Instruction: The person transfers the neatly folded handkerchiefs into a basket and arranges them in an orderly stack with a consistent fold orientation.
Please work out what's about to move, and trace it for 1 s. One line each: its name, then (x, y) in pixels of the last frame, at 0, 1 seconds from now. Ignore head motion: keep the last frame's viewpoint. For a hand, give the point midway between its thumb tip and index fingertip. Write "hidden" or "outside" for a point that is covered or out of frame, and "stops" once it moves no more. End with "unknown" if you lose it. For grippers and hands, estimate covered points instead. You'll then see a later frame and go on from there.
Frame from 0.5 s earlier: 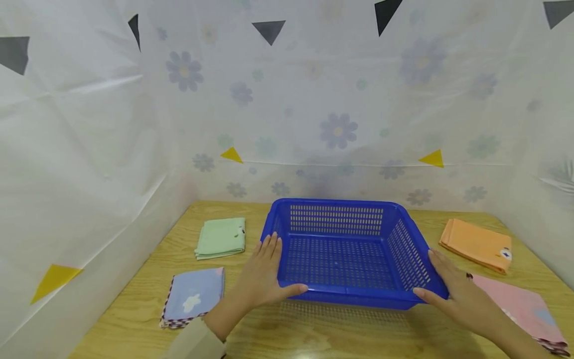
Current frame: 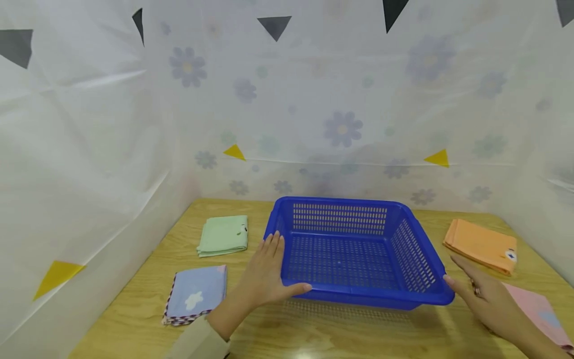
right hand: (450, 264) (482, 276)

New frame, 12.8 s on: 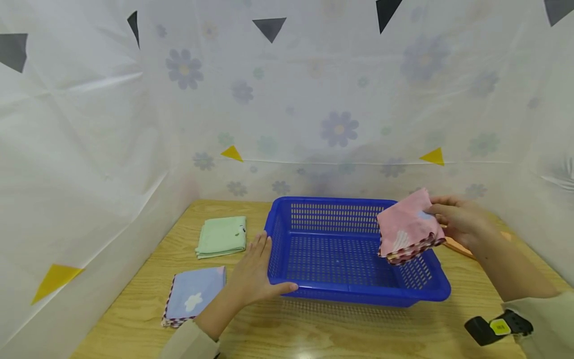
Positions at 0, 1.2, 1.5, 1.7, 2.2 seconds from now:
pink handkerchief with checkered trim: (410, 228) (378, 237) (368, 239) (363, 240) (352, 242)
right hand: (423, 206) (389, 215) (380, 216) (375, 217) (364, 219)

